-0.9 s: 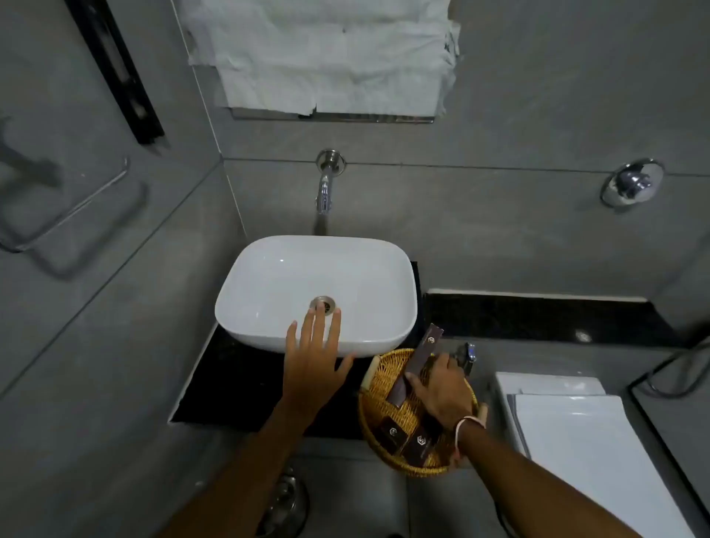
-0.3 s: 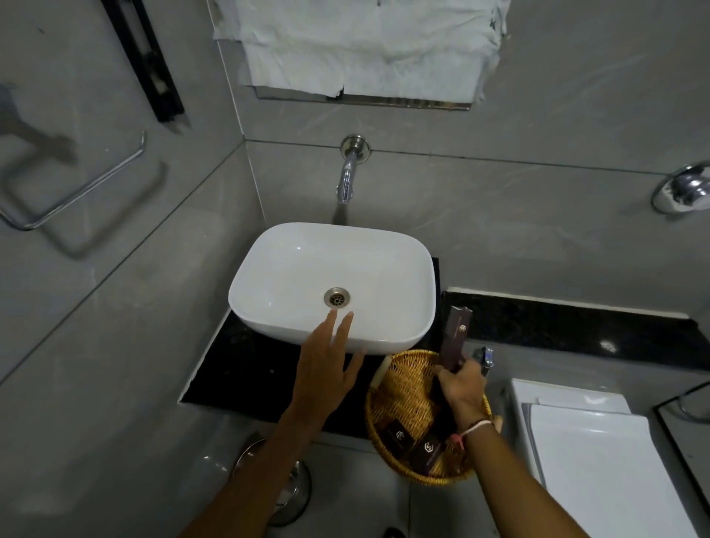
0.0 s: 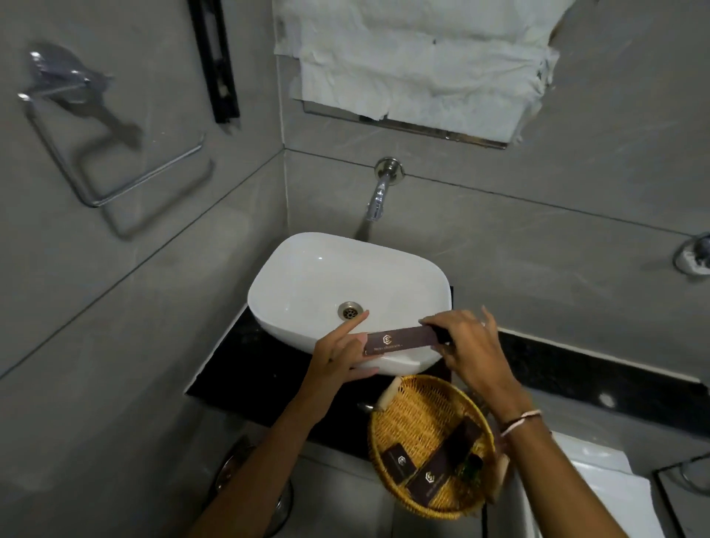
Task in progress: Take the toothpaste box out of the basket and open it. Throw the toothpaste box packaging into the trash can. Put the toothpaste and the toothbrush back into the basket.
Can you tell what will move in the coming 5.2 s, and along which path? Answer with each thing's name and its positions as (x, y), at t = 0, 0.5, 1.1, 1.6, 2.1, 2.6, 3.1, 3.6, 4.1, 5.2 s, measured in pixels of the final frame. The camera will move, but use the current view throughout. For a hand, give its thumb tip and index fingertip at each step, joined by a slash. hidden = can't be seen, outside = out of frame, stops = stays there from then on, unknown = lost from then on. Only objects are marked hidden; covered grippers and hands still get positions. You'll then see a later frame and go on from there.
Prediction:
long brown toothpaste box: (402, 338) (364, 316) (352, 304) (307, 324) (288, 331) (264, 481) (247, 490) (224, 501) hidden hidden
white toothbrush: hidden hidden (304, 360) (263, 398) (202, 442) outside outside (217, 526) (264, 424) (441, 416)
small toothpaste tube with red cap: hidden hidden hidden hidden hidden hidden outside (181, 518) (193, 420) (428, 407)
left hand: (370, 340)/(371, 320) (325, 338)/(326, 318) (292, 325)/(321, 319) (261, 361)/(290, 359) (182, 473)/(186, 464) outside outside (187, 522)/(189, 510) (192, 437)/(182, 413) (421, 397)/(425, 407)
right hand: (436, 350)/(425, 322) (401, 310)/(377, 292) (396, 287)/(360, 273) (347, 307)/(309, 293) (300, 371)/(299, 341) (254, 505)/(265, 495) (247, 515)/(247, 489) (239, 519)/(236, 523) (273, 447)/(265, 445) (441, 426)/(441, 436)

